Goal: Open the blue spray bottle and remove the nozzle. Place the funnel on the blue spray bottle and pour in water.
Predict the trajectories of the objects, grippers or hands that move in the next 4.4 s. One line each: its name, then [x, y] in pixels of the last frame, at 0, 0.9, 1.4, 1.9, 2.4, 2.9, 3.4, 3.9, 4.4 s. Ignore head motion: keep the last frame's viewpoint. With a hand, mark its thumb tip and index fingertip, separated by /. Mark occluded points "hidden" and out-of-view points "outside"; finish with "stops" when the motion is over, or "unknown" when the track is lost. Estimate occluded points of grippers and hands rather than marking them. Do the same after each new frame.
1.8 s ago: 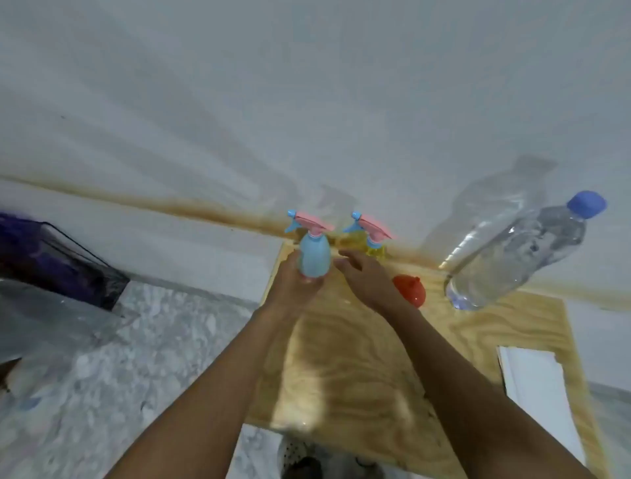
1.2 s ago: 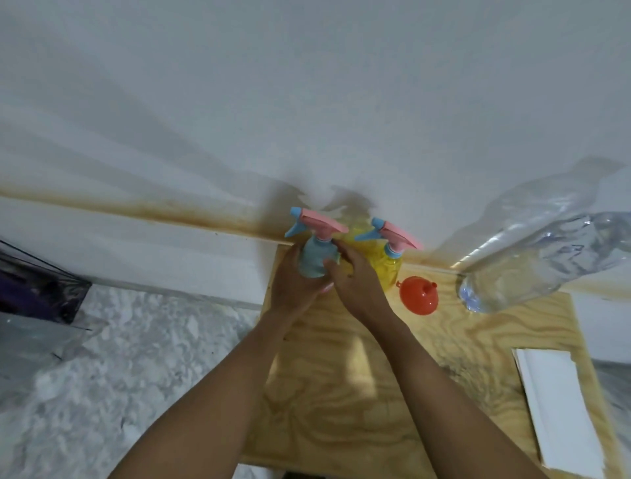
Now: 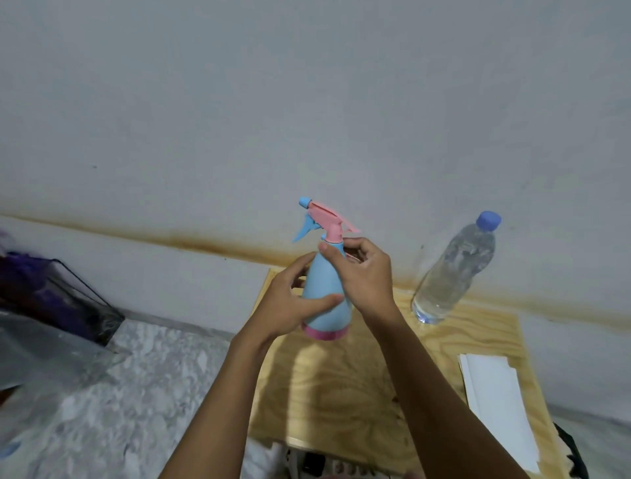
blue spray bottle body: [325, 293] [316, 286] [316, 284] [314, 284] [314, 292] [314, 322] [328, 345] [329, 350] [330, 351]
pink and blue spray nozzle with tube: [325, 218] [328, 208] [322, 206] [310, 217] [351, 207] [397, 251] [375, 324] [367, 335] [365, 338]
left hand: [339, 294]/[327, 251] [331, 281]/[313, 244] [334, 283]/[313, 242] [335, 286]/[309, 247] [328, 298]/[302, 260] [331, 332]/[307, 301] [350, 357]/[325, 330] [344, 351]/[329, 325] [345, 352]/[333, 328]
right hand: [320, 244]/[330, 244] [319, 232]/[324, 224] [320, 223]/[326, 217] [314, 232]/[321, 224] [335, 220]/[330, 217] [390, 258]/[394, 250] [374, 335]/[384, 334] [371, 342]/[380, 343] [379, 302]/[389, 294]

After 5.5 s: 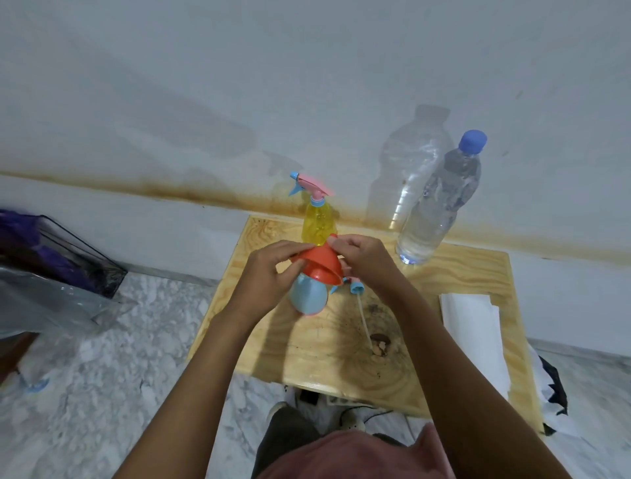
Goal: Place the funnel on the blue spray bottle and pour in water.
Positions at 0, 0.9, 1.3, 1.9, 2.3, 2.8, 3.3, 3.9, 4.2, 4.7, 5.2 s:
red funnel: [321, 264] [304, 256] stops
large clear water bottle: [441, 203] [441, 203] [441, 203] [441, 203] [441, 203] [442, 203] [449, 210] [422, 249] [419, 254] [422, 260] [421, 262]
blue bottle cap: [472, 141] [472, 141] [472, 141] [472, 141] [472, 141] [467, 145] [480, 145] [449, 193] [442, 200] [457, 198] [454, 198]
left hand: [302, 262]/[312, 244] [283, 249]/[288, 245] [284, 253]/[286, 246] [300, 232]/[293, 220] [465, 177]/[439, 139] [467, 188]/[455, 155] [472, 192]/[477, 154] [447, 238]/[450, 198] [448, 242]/[429, 200] [454, 240]/[442, 203] [450, 239]/[438, 208]
right hand: [330, 238]/[326, 246] [322, 248]/[320, 247] [320, 251]/[322, 251] [376, 244]/[376, 237] [444, 210]/[483, 194] [435, 203]/[466, 171] [439, 207]/[478, 176] [410, 253]/[451, 217] [423, 260]/[446, 221] [434, 198]/[449, 190] [435, 202]/[442, 195]

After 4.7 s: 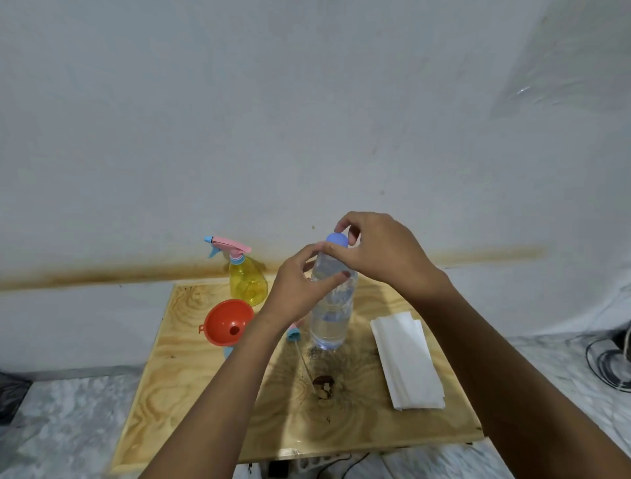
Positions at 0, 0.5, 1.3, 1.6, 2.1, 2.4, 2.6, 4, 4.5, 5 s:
blue bottle cap: [337, 240] [336, 240] [336, 241] [336, 239] [337, 240] [339, 237] [344, 238] [359, 351] stops
left hand: [349, 273]/[335, 243] [347, 273]/[334, 248] [346, 274]/[334, 249] [349, 273]/[335, 246] [348, 273]/[331, 246] [347, 274]/[332, 246] [346, 274]/[333, 248] [346, 276]/[333, 247] [336, 273]/[333, 247] [331, 271]/[326, 245]
right hand: [321, 242]/[335, 233] [324, 245]/[333, 237] [319, 248]/[329, 225] [324, 247]/[330, 233] [332, 248]/[326, 232] [342, 242]/[330, 225] [345, 241]/[334, 225] [346, 291]/[362, 261] [317, 297]/[349, 252] [315, 290]/[340, 251]

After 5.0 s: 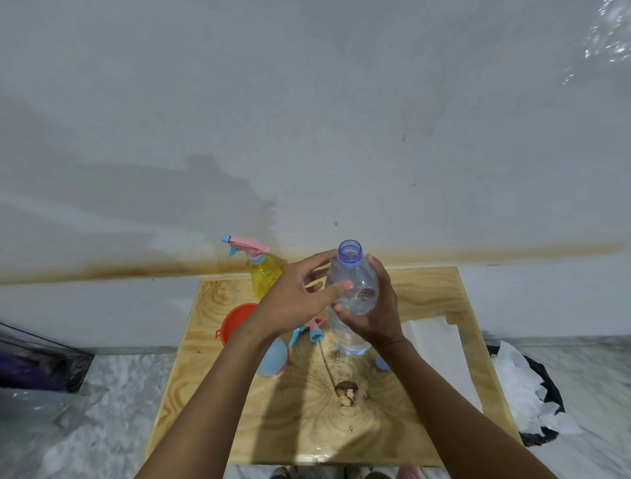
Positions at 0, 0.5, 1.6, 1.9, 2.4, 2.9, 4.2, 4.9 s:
large clear water bottle: [352, 299] [346, 301] [335, 377] [334, 378] [330, 385] [333, 393] [340, 396] [342, 397]
left hand: [349, 282]/[345, 250] [340, 275]/[339, 246] [224, 329]/[221, 314] stops
right hand: [333, 300]/[363, 255] [326, 290]/[354, 243] [286, 357]/[288, 301] [280, 355]/[284, 299] [269, 360]/[267, 307] [267, 363]/[264, 319] [274, 357]/[273, 322] [272, 358]/[272, 323]

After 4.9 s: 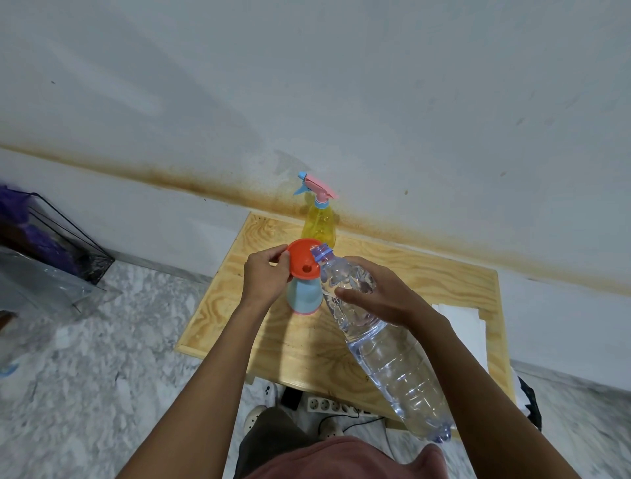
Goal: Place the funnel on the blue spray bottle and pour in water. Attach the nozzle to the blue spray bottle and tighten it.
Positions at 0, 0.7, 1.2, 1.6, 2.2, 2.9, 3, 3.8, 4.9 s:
red funnel: [304, 259] [304, 258] [305, 258] [307, 259] [306, 260] [307, 261] [308, 261] [340, 264] [362, 317]
large clear water bottle: [382, 344] [380, 343] [373, 324] [401, 274] [416, 233] [418, 228] stops
left hand: [285, 251]/[286, 245] [285, 252]/[283, 244] [285, 251]/[284, 244] [284, 251]/[285, 244] [284, 252]/[287, 246] [285, 251]/[291, 248] [286, 251]/[291, 249] [290, 255]/[292, 244] [310, 285]/[307, 265]
right hand: [336, 288]/[338, 261] [335, 288]/[335, 262] [338, 290]/[338, 251] [403, 241]/[426, 205] [408, 207]/[445, 185] [374, 240]/[399, 224] [348, 247]/[359, 235] [362, 263]/[362, 256] [392, 335]/[392, 328]

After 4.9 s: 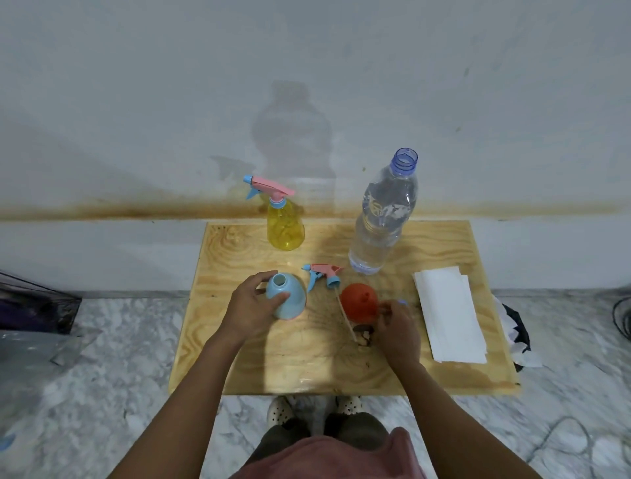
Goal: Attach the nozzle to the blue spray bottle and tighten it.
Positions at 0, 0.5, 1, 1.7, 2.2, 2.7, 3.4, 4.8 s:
blue spray bottle body: [286, 295] [285, 296] [286, 292] [264, 282] [254, 288] [247, 286] [251, 272] [240, 268]
pink and blue spray nozzle with tube: [324, 272] [320, 271] [322, 268] [306, 148] [282, 158] [238, 218] [229, 195] [236, 189]
left hand: [288, 294]/[279, 273] [291, 302]/[272, 273] [298, 303]/[281, 276] [279, 291]/[259, 256] [268, 293]/[247, 253] [261, 275]/[241, 234] [266, 264]/[243, 219] [253, 258]/[234, 211]
right hand: [382, 316]/[380, 308] [322, 276]/[331, 269] [329, 276]/[334, 278] [302, 168]/[295, 152] [279, 178]/[271, 161] [238, 235]/[230, 220] [242, 219]/[240, 214] [229, 221]/[231, 208]

